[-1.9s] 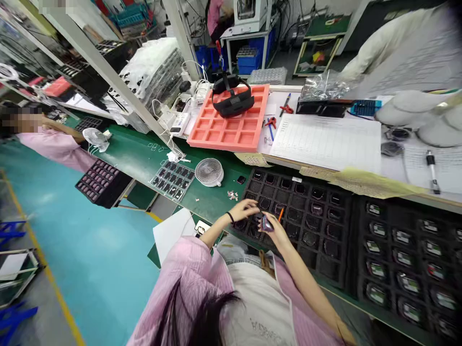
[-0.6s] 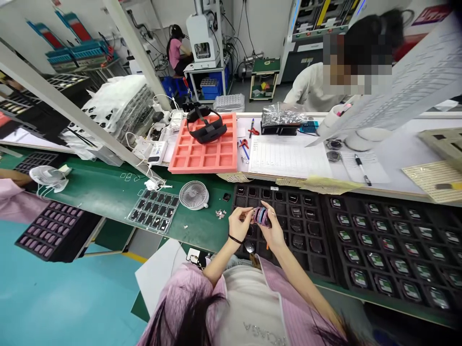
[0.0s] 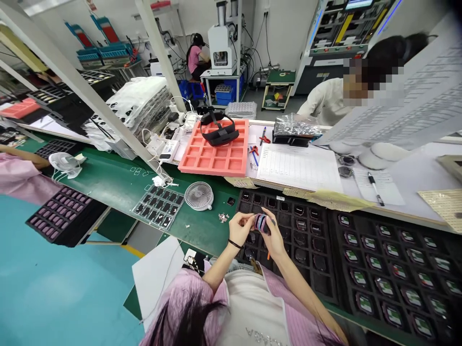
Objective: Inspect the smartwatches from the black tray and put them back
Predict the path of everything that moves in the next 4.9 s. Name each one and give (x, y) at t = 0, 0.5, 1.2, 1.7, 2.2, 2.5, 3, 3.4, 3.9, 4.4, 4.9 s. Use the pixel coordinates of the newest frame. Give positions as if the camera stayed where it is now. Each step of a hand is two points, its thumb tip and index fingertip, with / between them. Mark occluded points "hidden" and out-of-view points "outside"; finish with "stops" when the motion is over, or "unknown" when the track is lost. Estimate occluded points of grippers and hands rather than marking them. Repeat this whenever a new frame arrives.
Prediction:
stack of purple and blue smartwatches: (261, 223) (264, 231) (267, 231) (270, 223) (275, 223) (274, 225) (270, 239) (267, 237) (266, 239) (264, 235) (258, 241)
left hand: (254, 217)/(254, 217) (256, 227)/(256, 234) (233, 210)/(231, 209) (248, 213)/(250, 214) (269, 218)/(265, 222) (268, 220)/(264, 225) (266, 236)/(268, 232) (265, 228)/(265, 227) (264, 229)/(264, 226) (270, 244)/(270, 227) (259, 247)/(263, 230)
right hand: (266, 217)/(263, 210) (269, 222)/(265, 211) (271, 223)/(269, 218) (276, 216)/(274, 211) (278, 217)/(279, 208) (276, 221)/(278, 209) (272, 231)/(265, 218) (271, 230)/(264, 221) (269, 229)/(264, 221) (266, 224)/(262, 221) (260, 233)/(257, 229)

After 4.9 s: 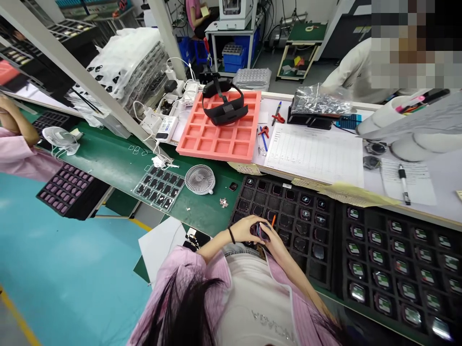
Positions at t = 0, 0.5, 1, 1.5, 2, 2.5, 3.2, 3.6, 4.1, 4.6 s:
stack of purple and blue smartwatches: (258, 231) (267, 227) (273, 219) (274, 223) (264, 249) (263, 233) (269, 214) (275, 214) (282, 211) (282, 214)
left hand: (258, 236)/(265, 220) (225, 201)/(227, 202) (262, 215)/(266, 216) (265, 221)/(268, 221) (260, 253)/(255, 246) (226, 207)/(227, 205) (256, 204)/(258, 202) (273, 207)/(272, 206) (281, 216)/(277, 201) (283, 226)/(278, 205)
right hand: (261, 224)/(259, 219) (270, 219)/(263, 213) (275, 208)/(267, 209) (274, 211)/(267, 213) (259, 237)/(256, 240) (262, 222)/(260, 225) (274, 206)/(271, 206) (278, 206)/(276, 204) (287, 206)/(285, 204) (284, 207)/(281, 206)

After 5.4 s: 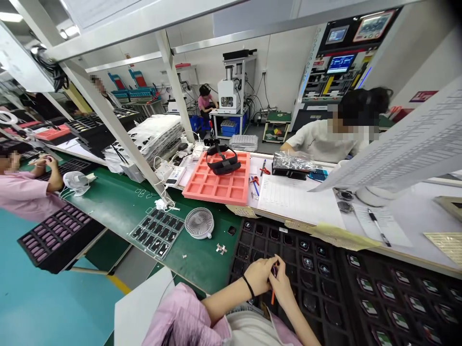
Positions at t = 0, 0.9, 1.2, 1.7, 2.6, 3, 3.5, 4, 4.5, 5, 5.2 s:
stack of purple and blue smartwatches: (274, 272) (276, 267) (274, 271) (288, 278) (278, 283) (274, 285) (276, 287) (279, 281) (281, 282) (283, 259) (278, 252)
purple smartwatch: hidden hidden hidden (240, 255) (248, 279) (247, 281) (249, 279) (253, 274) (255, 272) (253, 237) (253, 232)
left hand: (271, 285)/(279, 259) (282, 283)/(285, 258) (282, 290)/(286, 265) (255, 262)/(251, 246) (250, 271)/(254, 261) (249, 273)/(251, 263) (251, 271)/(254, 263) (255, 267)/(258, 259) (256, 265)/(258, 257) (252, 240)/(258, 236) (250, 236)/(256, 231)
right hand: (267, 266)/(273, 254) (275, 265)/(270, 259) (271, 270)/(268, 263) (283, 273)/(277, 266) unknown

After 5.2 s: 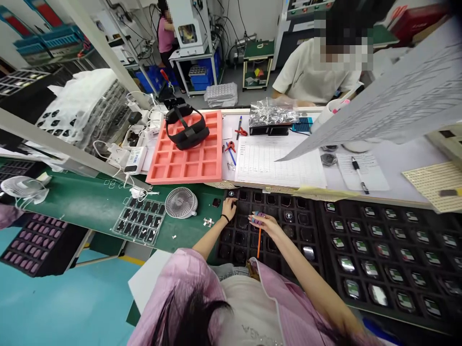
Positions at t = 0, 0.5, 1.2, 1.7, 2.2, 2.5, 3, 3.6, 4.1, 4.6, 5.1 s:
orange stick tool: (259, 242) (259, 242) (259, 242) (259, 242) (259, 225) (271, 219) (268, 203) (284, 243) (267, 257) stops
left hand: (233, 207)/(238, 201) (252, 220)/(258, 205) (252, 214)/(254, 205) (233, 215)/(231, 204) (226, 225)/(233, 217) (231, 225)/(236, 216) (241, 227)/(248, 221) (256, 226)/(261, 224) (263, 226)/(268, 220) (265, 229)/(272, 222) (267, 227)/(270, 218)
right hand: (252, 216)/(253, 214) (253, 211)/(252, 210) (267, 209)/(266, 207) (259, 228)/(259, 217) (263, 237)/(256, 230) (274, 228)/(269, 220) (272, 208)/(265, 204) (290, 249)/(282, 243) (272, 258)/(264, 254) stops

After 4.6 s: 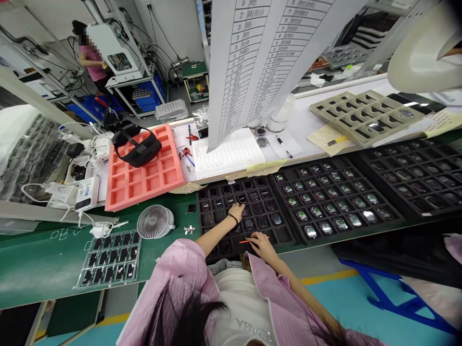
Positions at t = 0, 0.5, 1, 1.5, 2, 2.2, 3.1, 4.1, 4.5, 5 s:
stack of purple smartwatches: (236, 208) (235, 207) (240, 208) (245, 210) (242, 214) (239, 216) (238, 215) (244, 206) (247, 206) (245, 217)
left hand: (239, 216)/(243, 208) (240, 214)/(240, 206) (245, 215)/(248, 210) (245, 217)/(247, 208) (244, 213)/(244, 206) (240, 214)/(242, 207) (236, 206)/(240, 204) (252, 210)/(250, 205) (248, 213)/(253, 209) (246, 225)/(249, 212)
right hand: (251, 242)/(245, 239) (253, 241)/(247, 238) (254, 240)/(248, 237) (259, 224)/(254, 221) (247, 210)/(240, 205) (244, 214)/(240, 211) (246, 217)/(239, 210) (275, 227)/(274, 215) (275, 238)/(272, 231) (242, 220)/(241, 213)

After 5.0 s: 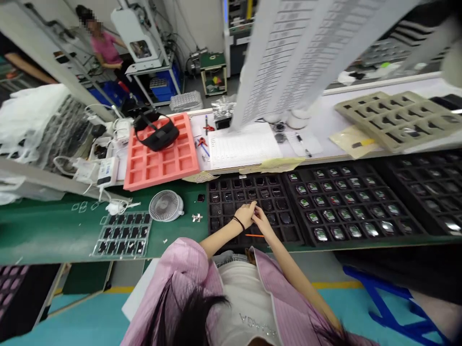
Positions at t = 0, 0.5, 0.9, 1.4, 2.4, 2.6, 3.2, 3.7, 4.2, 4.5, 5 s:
stack of purple smartwatches: (253, 210) (226, 221) (226, 221) (225, 215) (228, 214) (229, 214) (230, 224) (232, 226) (232, 225) (230, 227) (232, 221)
left hand: (253, 218)/(258, 206) (226, 227)/(229, 214) (224, 226)/(229, 216) (207, 216)/(208, 210) (201, 217)/(200, 218) (204, 212)/(205, 213) (221, 229)/(223, 229) (223, 232)/(226, 232) (224, 234)/(227, 233) (228, 233)/(220, 223) (229, 235)/(228, 217)
right hand: (250, 213)/(249, 206) (223, 223)/(222, 216) (222, 224)/(223, 216) (224, 211)/(222, 210) (227, 205)/(220, 206) (229, 205)/(222, 205) (226, 214)/(218, 218) (226, 215)/(220, 222) (227, 215)/(221, 224) (225, 220)/(219, 221) (228, 212)/(221, 213)

